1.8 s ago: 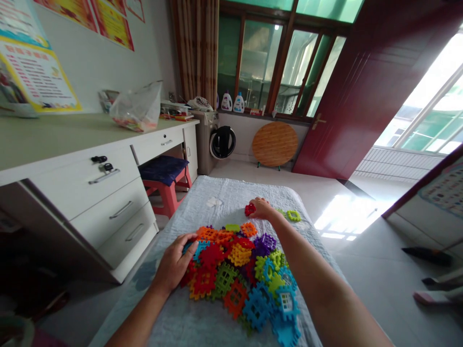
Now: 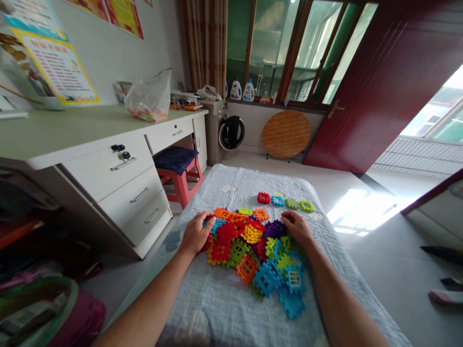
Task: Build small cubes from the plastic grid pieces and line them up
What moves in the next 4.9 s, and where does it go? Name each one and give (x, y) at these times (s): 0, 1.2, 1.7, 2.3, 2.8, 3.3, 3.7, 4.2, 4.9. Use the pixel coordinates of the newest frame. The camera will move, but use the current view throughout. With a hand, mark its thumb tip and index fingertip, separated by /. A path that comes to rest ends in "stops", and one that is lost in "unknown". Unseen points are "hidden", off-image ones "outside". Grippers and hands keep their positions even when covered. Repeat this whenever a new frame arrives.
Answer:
left hand: (214, 218)/(215, 215) (216, 216)/(218, 214) (216, 217)/(217, 214) (214, 220)/(215, 216) (216, 218)/(216, 215) (217, 216)/(217, 213) (216, 217)/(216, 214) (211, 224)/(212, 220) (206, 232)/(208, 222)
right hand: (283, 219)/(281, 217) (282, 220)/(280, 216) (283, 221)/(280, 217) (282, 222)/(280, 218) (282, 221)/(280, 217) (282, 221)/(280, 217) (282, 221)/(280, 217) (280, 225)/(278, 221) (280, 228)/(277, 224)

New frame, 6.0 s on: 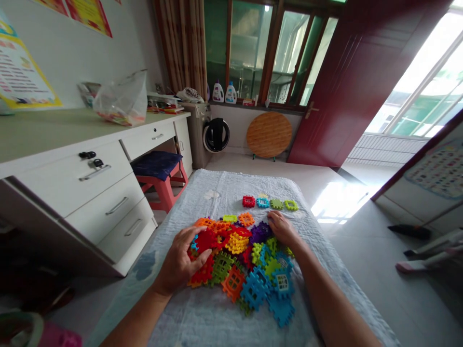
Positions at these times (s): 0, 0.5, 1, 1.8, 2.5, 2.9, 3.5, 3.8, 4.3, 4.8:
solid red grid piece: (207, 241) (204, 236) (202, 231) (236, 198) (250, 197) stops
left hand: (208, 249)/(206, 229) (204, 244)/(202, 225) (205, 237)/(202, 221) (235, 205)/(240, 192) (247, 205)/(251, 194) (249, 204)/(252, 190) (206, 227)/(213, 221) (219, 226)/(224, 227) (219, 215)/(224, 216) (205, 219)/(211, 217)
right hand: (270, 220)/(265, 219) (278, 226)/(276, 217) stops

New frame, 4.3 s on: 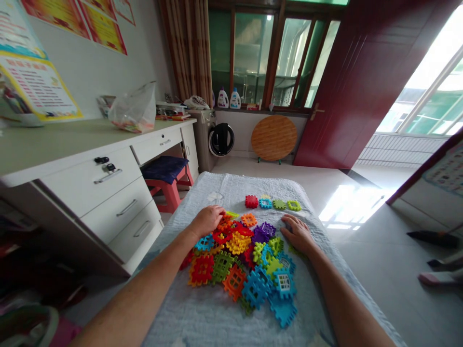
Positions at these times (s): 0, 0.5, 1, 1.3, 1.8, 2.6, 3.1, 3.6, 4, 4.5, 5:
orange grid piece: hidden hidden hidden hidden (227, 222) (227, 222) (227, 216) (227, 214) (235, 200) stops
left hand: (221, 216)/(226, 218) (207, 220)/(212, 218) (213, 238)/(216, 223) (215, 238)/(214, 230) (215, 236)/(217, 229) (226, 229)/(230, 213) (226, 223)/(231, 210) (225, 222)/(233, 205) (231, 207)/(239, 190) (232, 209)/(240, 195) (232, 208)/(241, 195)

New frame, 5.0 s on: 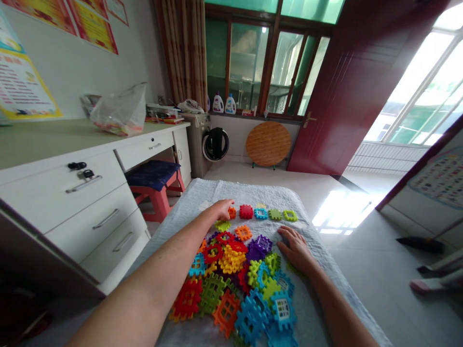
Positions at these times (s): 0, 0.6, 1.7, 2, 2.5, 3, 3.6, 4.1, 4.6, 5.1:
solid orange grid piece: hidden hidden (201, 232) (201, 232) (201, 232) (201, 232) (201, 232) (200, 230) (202, 229) (231, 208)
left hand: (225, 220)/(235, 204) (222, 231)/(222, 224) (224, 221)/(228, 213) (224, 220)/(228, 214) (222, 219)/(227, 200) (195, 236)/(202, 228) (194, 237)/(190, 225) (191, 239)/(204, 230) (195, 237)/(202, 226) (226, 218)/(231, 206)

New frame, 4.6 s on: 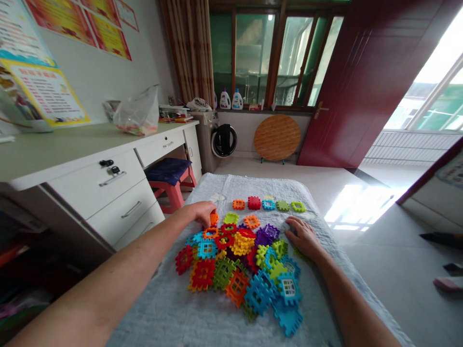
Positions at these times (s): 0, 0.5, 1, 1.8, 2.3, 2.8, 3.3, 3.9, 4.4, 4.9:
solid orange grid piece: (213, 218) (240, 199) stops
left hand: (207, 224)/(214, 215) (235, 208)/(240, 197) (236, 211)/(241, 204) (204, 227)/(208, 223) (201, 223)/(205, 220) (201, 225)/(205, 222) stops
right hand: (286, 231)/(284, 222) (286, 231)/(285, 222) (286, 231)/(284, 222) (287, 228)/(285, 222) (289, 220)/(286, 216) (252, 235)/(248, 236) (250, 231)/(246, 232) (245, 238)/(244, 228) (248, 239)/(244, 226) (248, 241)/(245, 232)

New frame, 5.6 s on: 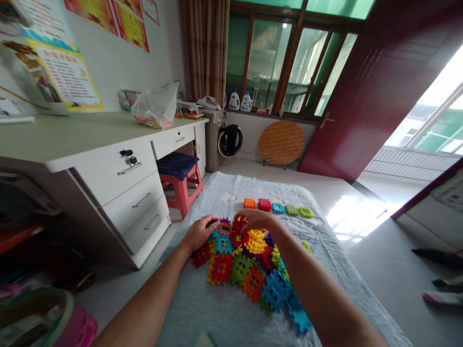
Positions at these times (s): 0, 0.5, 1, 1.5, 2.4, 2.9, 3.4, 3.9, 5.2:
red window grid piece: (240, 223) (240, 221) (266, 200) stops
right hand: (243, 234)/(235, 223) (243, 230)/(240, 221) (267, 207)/(265, 197) (266, 208)/(263, 198) (268, 210)/(266, 195) (264, 239)/(254, 230) (256, 248)/(253, 237) (258, 241)/(256, 229) (267, 242)/(259, 242)

